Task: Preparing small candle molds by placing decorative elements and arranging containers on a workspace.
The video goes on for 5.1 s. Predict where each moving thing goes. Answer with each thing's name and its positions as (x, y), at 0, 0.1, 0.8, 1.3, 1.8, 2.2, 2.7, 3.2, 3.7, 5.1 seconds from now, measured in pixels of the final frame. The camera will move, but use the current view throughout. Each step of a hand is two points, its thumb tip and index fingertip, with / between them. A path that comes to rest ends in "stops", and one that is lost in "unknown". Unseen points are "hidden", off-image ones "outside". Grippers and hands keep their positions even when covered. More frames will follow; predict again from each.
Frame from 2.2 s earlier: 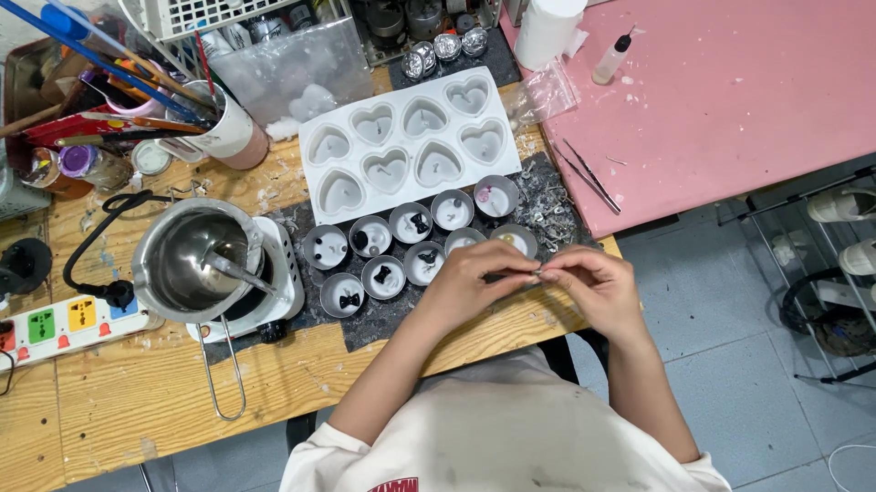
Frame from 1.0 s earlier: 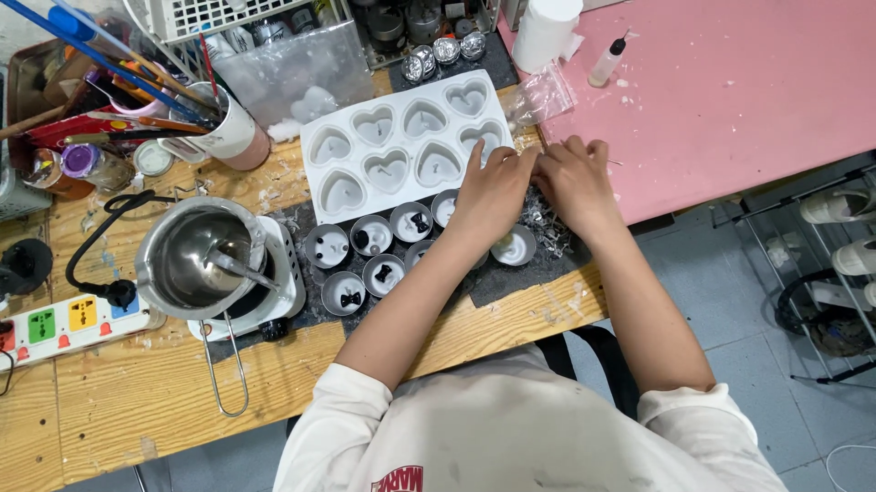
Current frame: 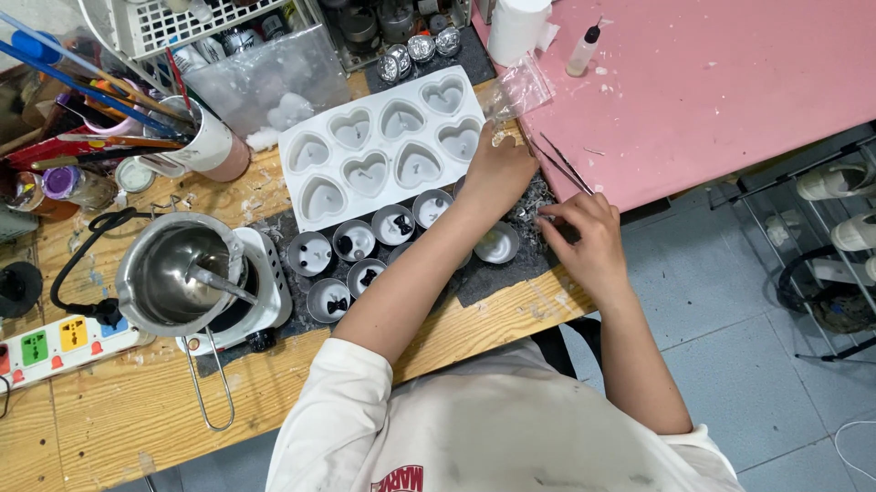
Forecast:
left hand: (520, 166)/(521, 170) (521, 164)/(523, 164) (504, 182)/(506, 153) (549, 188)/(543, 175) (519, 214)/(512, 202) (506, 201)/(506, 192) (507, 201)/(510, 202) (507, 186)/(507, 189) (510, 185)/(510, 190) (516, 179)/(511, 183)
right hand: (541, 225)/(545, 213) (547, 217)/(550, 203) (522, 171)/(524, 156) (557, 187)/(559, 176) (551, 213)/(561, 189) (527, 237)/(531, 216) (549, 213)/(550, 203) (529, 220)/(533, 207) (539, 212)/(545, 203) (530, 214)/(530, 205)

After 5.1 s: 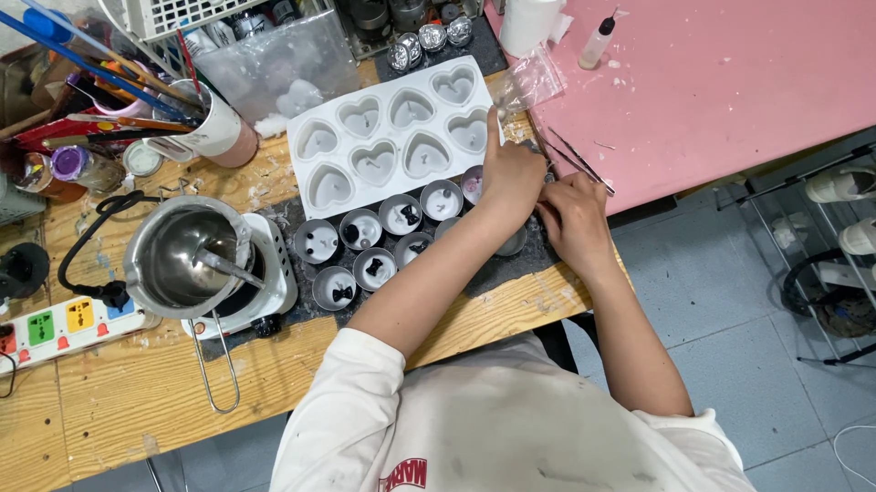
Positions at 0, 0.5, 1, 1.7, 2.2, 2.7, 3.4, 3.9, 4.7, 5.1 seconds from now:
pile of silver-grey shreds: hidden hidden hidden (547, 215) (553, 212) (548, 203) (545, 205) (539, 202) (523, 202) (523, 202)
left hand: (523, 173)/(518, 177) (528, 171)/(523, 177) (527, 175)/(523, 179) (524, 197)/(519, 180) (519, 177)/(517, 178) (535, 179)/(537, 175) (531, 183)/(533, 190) (519, 201)/(526, 184) (360, 326)/(364, 313) (456, 307)/(449, 280)
right hand: (538, 208)/(538, 199) (541, 205)/(540, 201) (544, 200)/(544, 197) (541, 203)/(542, 194) (553, 180)/(558, 177) (565, 185)/(568, 174) (561, 216)/(566, 208) (545, 237)/(545, 225) (551, 228)/(548, 213) (470, 294)/(470, 279)

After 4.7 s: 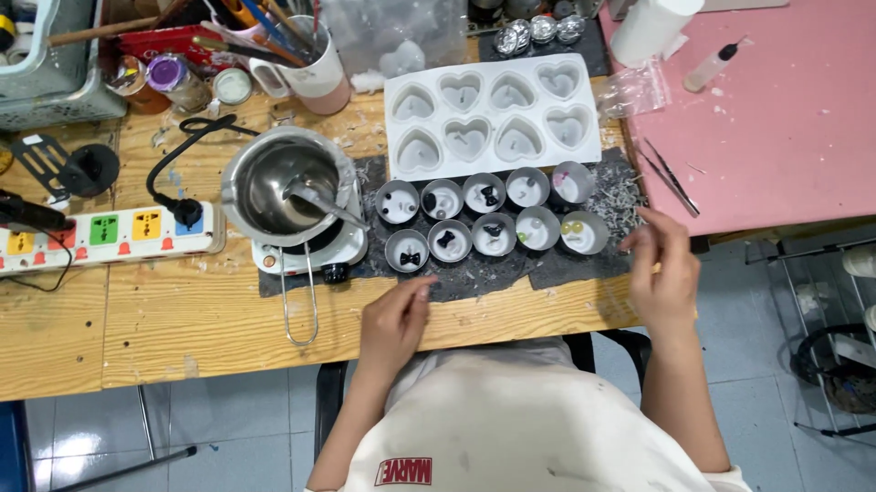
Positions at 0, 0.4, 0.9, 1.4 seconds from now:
left hand: (429, 290)/(434, 279) (520, 292)/(517, 264) (509, 291)/(508, 262) (432, 409)/(458, 361)
right hand: (642, 229)/(642, 214) (534, 282)/(537, 267) (534, 283)/(534, 274) (660, 316)/(643, 306)

